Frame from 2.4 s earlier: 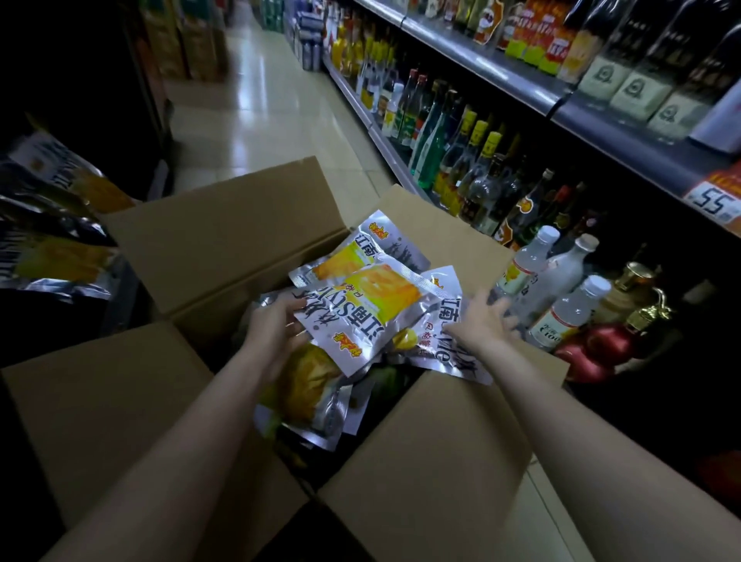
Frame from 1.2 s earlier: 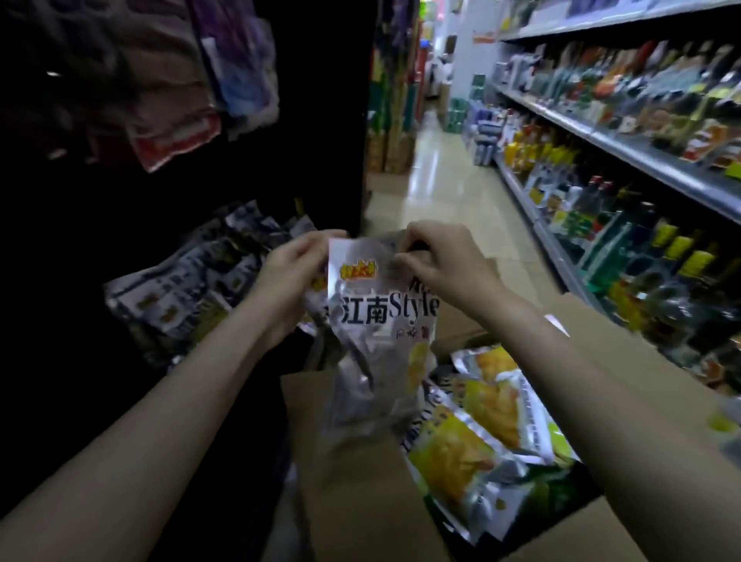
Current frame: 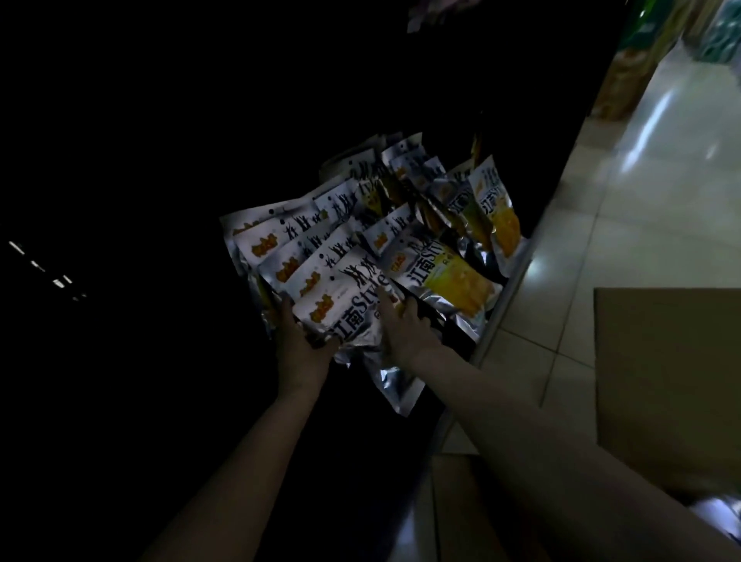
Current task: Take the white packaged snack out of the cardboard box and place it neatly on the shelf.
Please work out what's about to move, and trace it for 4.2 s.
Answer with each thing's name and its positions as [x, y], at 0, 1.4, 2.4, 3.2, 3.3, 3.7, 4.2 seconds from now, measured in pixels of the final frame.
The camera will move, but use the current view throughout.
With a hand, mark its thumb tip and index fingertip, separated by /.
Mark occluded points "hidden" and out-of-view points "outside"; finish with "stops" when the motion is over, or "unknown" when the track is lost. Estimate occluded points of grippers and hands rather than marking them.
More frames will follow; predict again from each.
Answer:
silver and yellow snack pouch: [357, 319] [339, 249] stops
silver and yellow snack pouch: hidden outside [695, 335] [419, 346] [417, 351] [392, 334] [389, 323]
left hand: [338, 333]/[288, 292] outside/[677, 487] [560, 336]/[502, 297] [413, 359]/[369, 314] [408, 362]/[360, 316] [393, 336]/[354, 293] [373, 341]/[333, 298]
right hand: [384, 353]/[381, 287] outside outside [438, 323]/[439, 282] [424, 365]/[427, 307] [389, 360]/[398, 284] [418, 373]/[422, 294]

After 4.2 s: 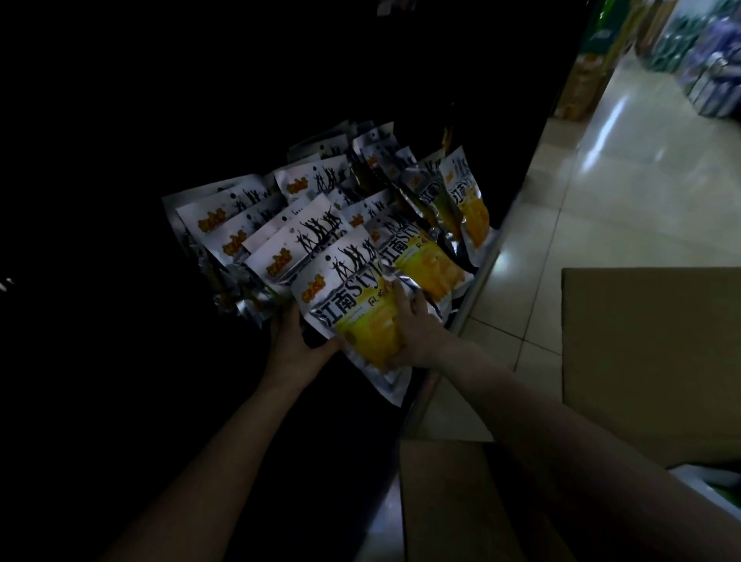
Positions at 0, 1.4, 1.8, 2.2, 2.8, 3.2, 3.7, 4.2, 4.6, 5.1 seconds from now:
silver and yellow snack pouch: [359, 311] [386, 302] stops
silver and yellow snack pouch: outside outside outside outside outside outside outside hidden [418, 279] [426, 241]
silver and yellow snack pouch: hidden hidden hidden hidden hidden hidden outside hidden [489, 58] [435, 150]
left hand: [343, 329]/[301, 286] [586, 352]/[535, 269] [678, 549]/[637, 435] outside outside/[706, 404] [701, 351]/[681, 341] outside outside [354, 241]/[318, 222] [391, 224]/[365, 214]
right hand: [389, 361]/[393, 282] [736, 479]/outside outside outside outside outside outside unknown

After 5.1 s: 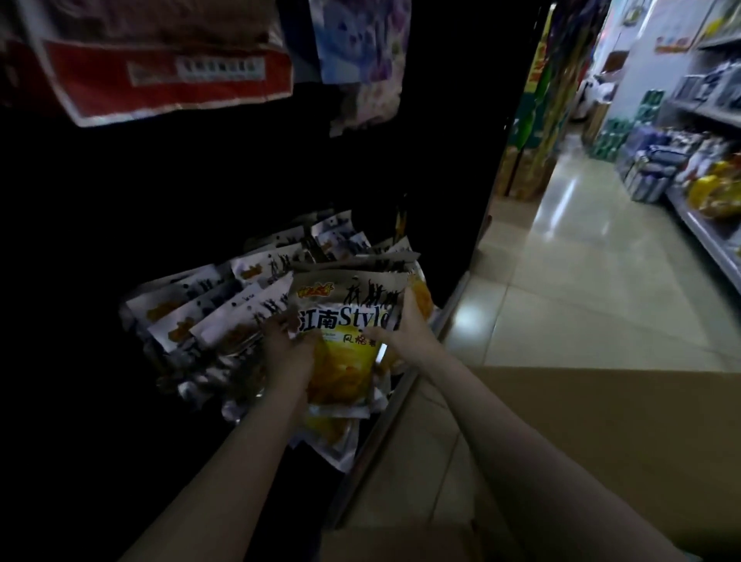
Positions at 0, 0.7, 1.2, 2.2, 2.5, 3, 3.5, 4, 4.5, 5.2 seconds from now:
open cardboard box: [602, 475] [602, 475] [602, 475] [602, 475] [602, 475] [602, 475] outside outside outside outside
silver and yellow snack pouch: [318, 429] [318, 429] [300, 390] [301, 394] [303, 393] [305, 400] [286, 403] stops
silver and yellow snack pouch: [344, 342] [381, 350] [361, 331] [369, 324] [368, 327] [373, 335] [371, 340] stops
silver and yellow snack pouch: [353, 264] [333, 267] stops
left hand: [315, 325]/[295, 313] [364, 338]/[335, 305] [327, 363]/[320, 358] [319, 369]/[299, 324] [321, 369]/[306, 315] [318, 366]/[312, 324] outside/[541, 551] outside outside outside
right hand: [357, 323]/[399, 275] [368, 369]/[386, 313] [360, 357]/[367, 300] [349, 350]/[362, 298] [344, 328]/[363, 286] [374, 341]/[397, 298] outside outside outside outside

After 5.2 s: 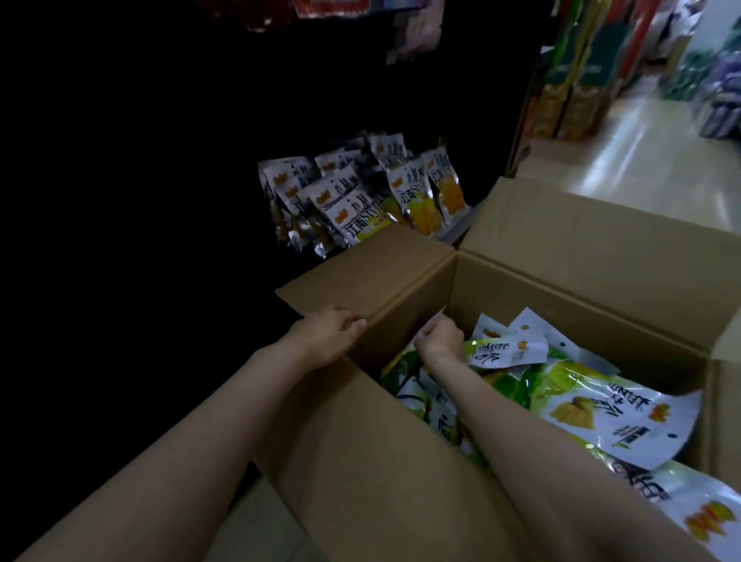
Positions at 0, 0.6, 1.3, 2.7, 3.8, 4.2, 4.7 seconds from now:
open cardboard box: [521, 388] [389, 490] stops
white and green snack pouch: [415, 350] [368, 280] [233, 259] outside [11, 337] stops
white and green snack pouch: hidden hidden [385, 218] [80, 420] [101, 418] stops
white and green snack pouch: hidden hidden hidden hidden hidden [357, 410] [383, 401]
left hand: [365, 317]/[359, 313] [344, 277]/[345, 270] [169, 237]/[167, 231] outside [289, 350]/[277, 315] [229, 391]/[240, 320] [302, 408]/[312, 340]
right hand: [424, 332]/[422, 333] [449, 289]/[459, 281] [327, 115]/[305, 119] [2, 359]/[15, 344] [361, 367]/[400, 356] [317, 517]/[329, 435] [411, 424]/[444, 386]

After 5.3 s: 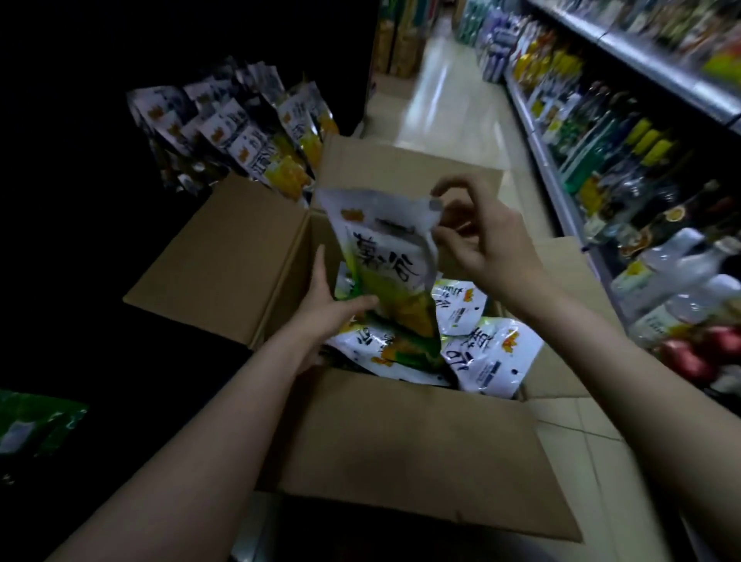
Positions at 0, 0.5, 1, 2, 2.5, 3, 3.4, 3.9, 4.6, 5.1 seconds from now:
open cardboard box: [388, 330] [388, 330] [388, 330] [388, 330] [388, 330] [388, 330] [388, 330] [388, 330] [398, 269] [394, 256]
white and green snack pouch: [388, 272] [335, 265] [276, 198] outside outside outside outside outside stops
white and green snack pouch: [457, 305] [438, 306] [400, 225] outside outside [19, 488] [19, 477] [52, 459] stops
left hand: [377, 293]/[325, 243] [322, 266]/[317, 258] [260, 200]/[248, 191] outside outside outside outside [104, 373]/[100, 313] [314, 313]/[305, 279] [320, 254]/[315, 228]
right hand: [439, 226]/[434, 194] [455, 318]/[483, 303] [448, 188]/[439, 168] outside outside [15, 543]/[22, 431] [12, 540]/[7, 436] [248, 419]/[258, 333] [336, 352]/[347, 289] [333, 280]/[328, 261]

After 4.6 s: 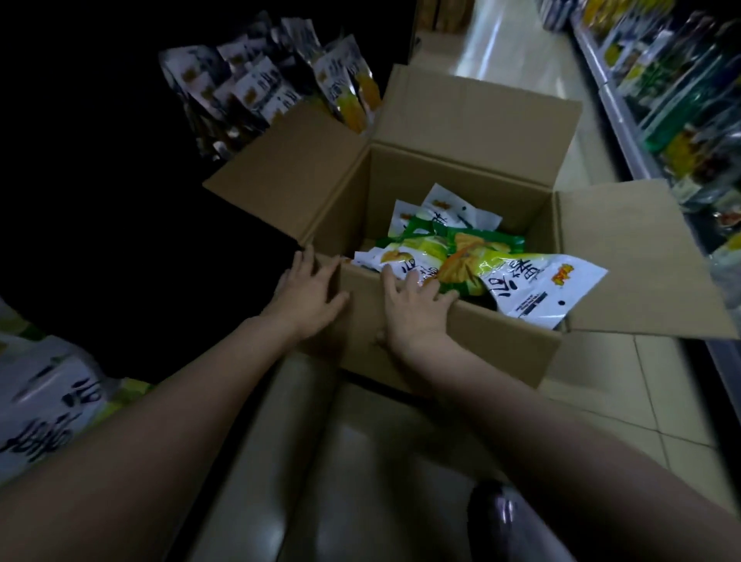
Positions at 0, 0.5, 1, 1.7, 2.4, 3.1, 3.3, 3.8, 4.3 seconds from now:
open cardboard box: [446, 238] [439, 209] [456, 209] [275, 154] stops
white and green snack pouch: hidden hidden [407, 177] [138, 67] outside outside outside [81, 263] [63, 265]
white and green snack pouch: hidden hidden [443, 188] [312, 69] [33, 225] outside outside outside outside
left hand: [347, 287]/[338, 249] [355, 221]/[350, 192] [365, 185]/[353, 145] [88, 34]/[42, 27] outside outside outside [50, 361]/outside [64, 320]/[18, 284]
right hand: [371, 332]/[385, 262] [369, 253]/[365, 232] [425, 160]/[428, 165] outside [60, 155]/[44, 145] [6, 231]/[7, 222] [14, 213]/outside [116, 233]/[118, 220] [142, 229]/[113, 182]

